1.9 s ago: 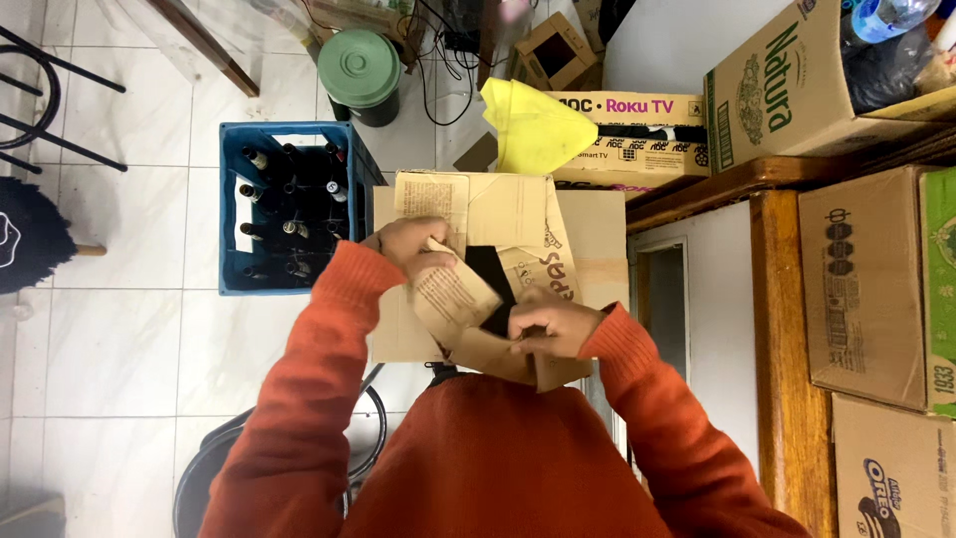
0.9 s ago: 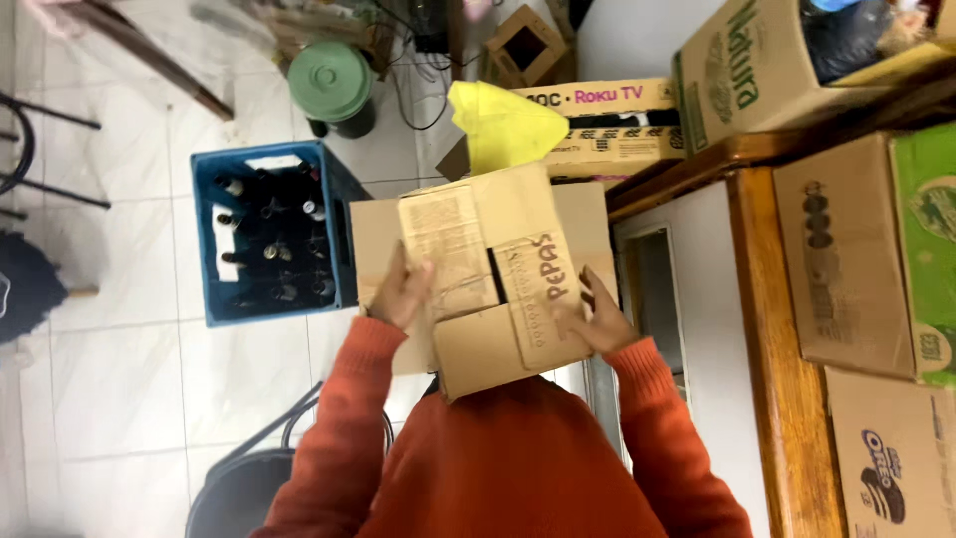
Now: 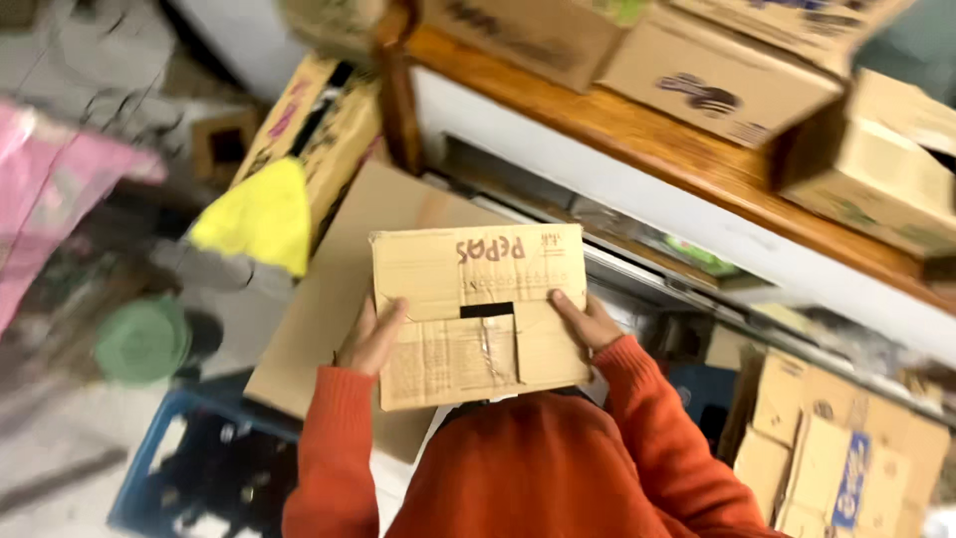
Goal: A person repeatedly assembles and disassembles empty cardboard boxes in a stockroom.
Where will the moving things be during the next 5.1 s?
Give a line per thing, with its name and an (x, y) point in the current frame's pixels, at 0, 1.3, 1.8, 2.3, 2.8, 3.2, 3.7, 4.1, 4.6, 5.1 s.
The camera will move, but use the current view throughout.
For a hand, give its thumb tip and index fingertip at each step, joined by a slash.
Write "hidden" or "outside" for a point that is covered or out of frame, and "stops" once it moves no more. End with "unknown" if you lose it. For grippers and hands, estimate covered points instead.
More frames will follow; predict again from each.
red and brown Pepas cardboard box: (481, 314) outside outside (878, 154) stops
small Triple cardboard box with blue print: (844, 481) (844, 481) (844, 481) (844, 481) (837, 534) (799, 517) (791, 507) (763, 471) (688, 371) (533, 270)
left hand: (419, 287)/(376, 287) outside outside outside (806, 448)/(812, 433) (800, 452)/(797, 408) (796, 411)/(782, 394) (712, 439)/(759, 414) (632, 372)/(663, 370) (506, 345)/(497, 308)
right hand: (536, 287)/(546, 295) outside outside outside outside outside outside outside (758, 452)/(759, 441) (625, 275)/(618, 258)

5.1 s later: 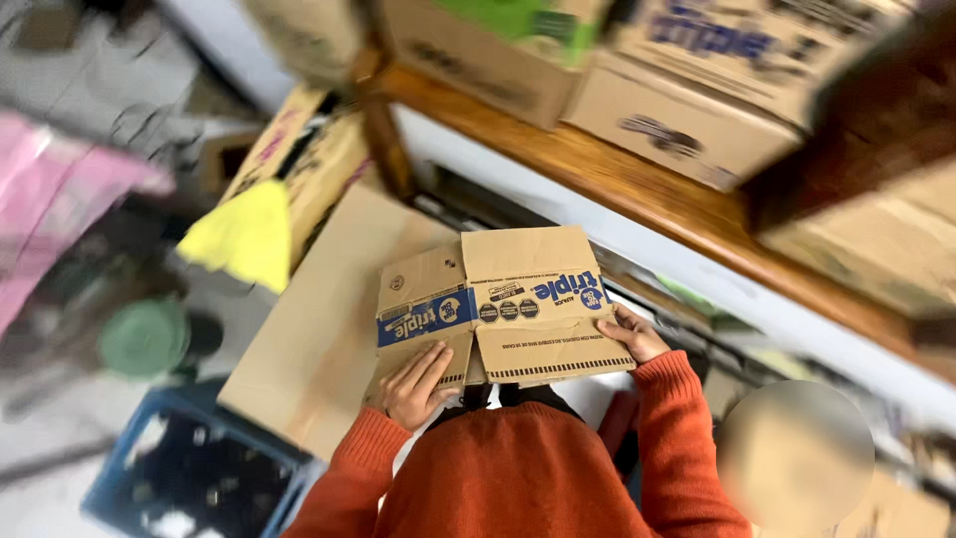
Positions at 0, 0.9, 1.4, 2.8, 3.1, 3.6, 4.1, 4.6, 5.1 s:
small Triple cardboard box with blue print: (500, 311) (340, 342) (331, 337) (319, 323) (332, 326) (316, 329) (320, 329) (313, 328) (307, 322)
left hand: (461, 389)/(454, 351) (340, 382)/(343, 401) (299, 394)/(315, 396) (261, 360)/(236, 355) (349, 338)/(289, 324) (310, 299)/(309, 308) (280, 301)/(298, 311) (286, 293)/(284, 313) (310, 316)/(322, 329)
right hand: (593, 323)/(589, 304) (357, 307)/(366, 261) (371, 280)/(362, 267) (366, 343)/(324, 315) (342, 249)/(316, 225) (367, 318)/(318, 298) (382, 327)/(348, 315) (381, 328)/(361, 328) (369, 321)/(348, 312)

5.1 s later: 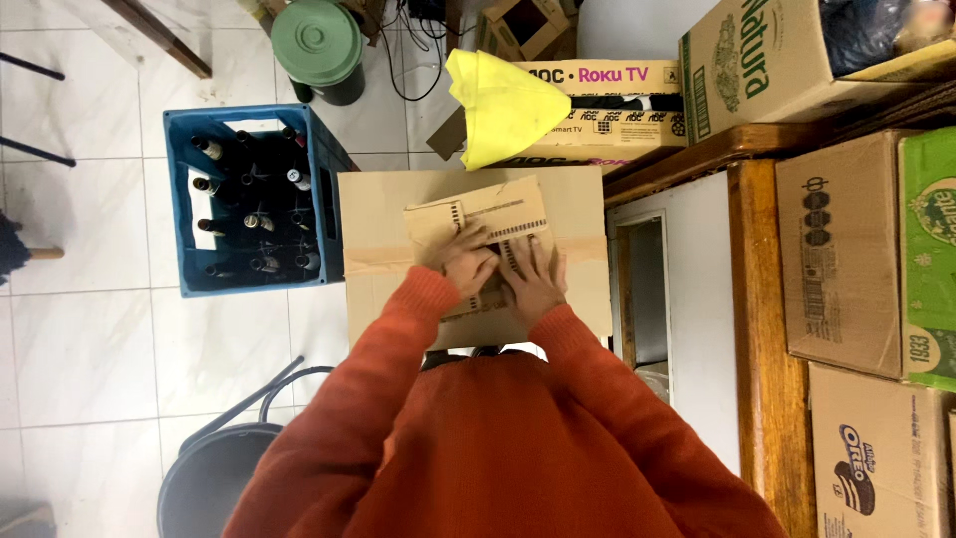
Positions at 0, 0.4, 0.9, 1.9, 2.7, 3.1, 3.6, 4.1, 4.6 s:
small Triple cardboard box with blue print: (484, 247) (487, 254) (485, 265) (483, 266) (492, 261) (484, 258) (491, 258) (488, 260) (482, 259)
left hand: (502, 258)/(488, 267) (462, 280)/(469, 257) (456, 252)/(444, 240) (418, 248)/(407, 237) (468, 331)/(468, 279) (457, 314)/(415, 302) (443, 285)/(428, 288) (500, 299)/(487, 250) (494, 257)/(507, 226)
right hand: (502, 285)/(496, 259) (481, 281)/(473, 259) (480, 323)/(510, 311) (548, 238)/(554, 236) (516, 270)/(535, 237) (547, 261)/(580, 197) (522, 263)/(532, 240) (513, 265)/(529, 216) (526, 277)/(531, 237)

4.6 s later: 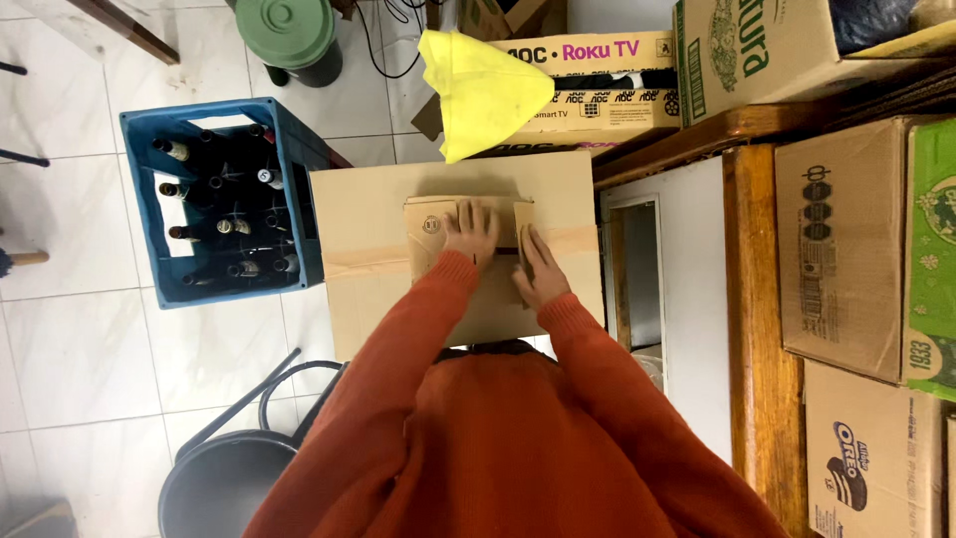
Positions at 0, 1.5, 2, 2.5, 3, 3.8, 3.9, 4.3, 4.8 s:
small Triple cardboard box with blue print: (472, 248) (479, 255) (471, 258) (476, 257) (482, 265) (547, 249) (591, 251) (936, 352) outside
left hand: (485, 244)/(497, 211) (446, 286)/(466, 258) (456, 259)/(446, 245) (431, 250)/(434, 190) (448, 267)/(404, 204) (462, 254)/(452, 204) (485, 270)/(483, 197) (714, 315)/(739, 209) outside
right hand: (517, 266)/(522, 225) (473, 287)/(471, 255) (473, 324)/(485, 311) (501, 296)/(524, 252) (518, 270)/(552, 250) (652, 281)/(626, 268) (681, 310)/(665, 283) (859, 499)/(907, 440) outside

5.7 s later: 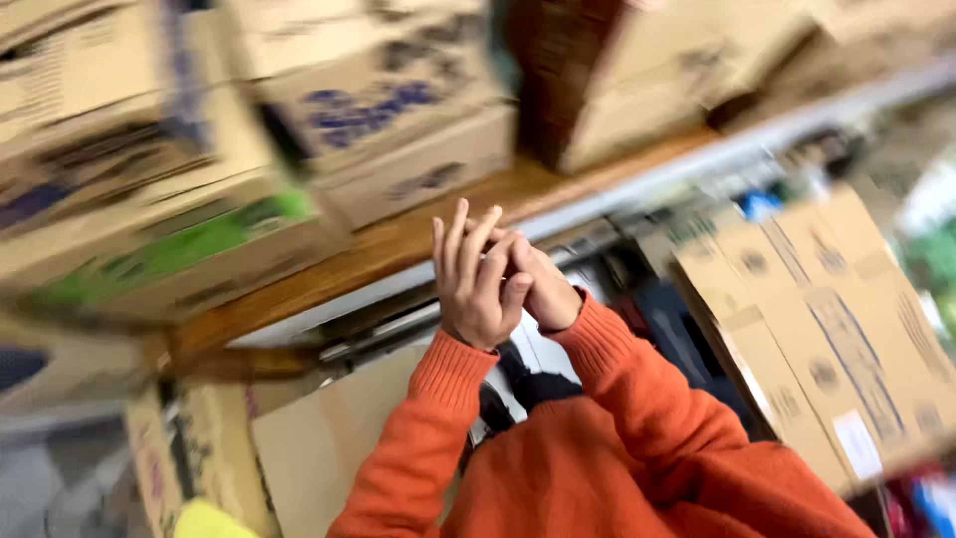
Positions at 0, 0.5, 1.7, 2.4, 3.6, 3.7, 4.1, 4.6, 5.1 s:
large Billiken cardboard box: (819, 341) (819, 341) (824, 368) (701, 381) (465, 514) (455, 530) outside outside outside
left hand: (531, 284)/(517, 234) (700, 369)/(709, 345) (721, 295)/(674, 267) (573, 365)/(525, 363) outside outside outside outside outside
right hand: (523, 234)/(481, 221) (750, 385)/(727, 377) (887, 489)/(899, 521) (821, 413)/(846, 429) (452, 369)/(468, 331) (434, 384)/(434, 339) (379, 430)/(380, 383) (406, 443)/(329, 440) (255, 419)/(235, 458)

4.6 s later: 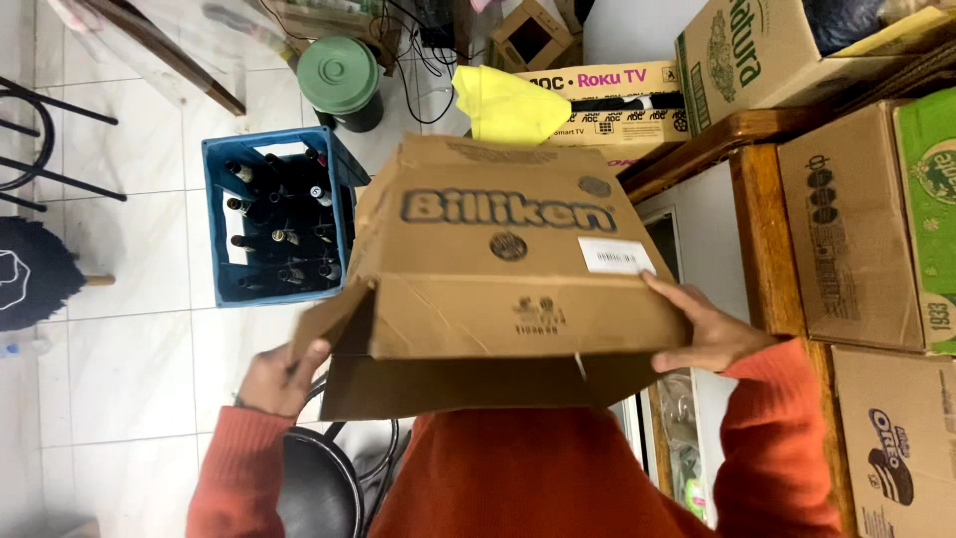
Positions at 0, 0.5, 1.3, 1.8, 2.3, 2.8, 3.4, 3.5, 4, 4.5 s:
large Billiken cardboard box: (500, 276) (525, 279) (541, 224) (536, 221) (511, 224) (526, 216) (522, 216) (525, 214) (533, 211) (530, 221)
left hand: (324, 346)/(319, 370) (339, 263)/(340, 267) (396, 195)/(375, 156) (507, 235)/(457, 143) (601, 208)/(605, 168) (601, 105)/(573, 126) (597, 145)/(545, 173) (533, 121)/(514, 142) (489, 212)/(455, 213) (468, 166)/(438, 185)
right hand: (640, 367)/(639, 279) (695, 226)/(661, 199) (535, 250)/(548, 184) (766, 191)/(752, 175) (640, 233)/(651, 171) (678, 234)/(676, 175) (583, 241)/(592, 214) (581, 238)/(595, 212) (474, 244)/(482, 227) (488, 308)/(532, 296)

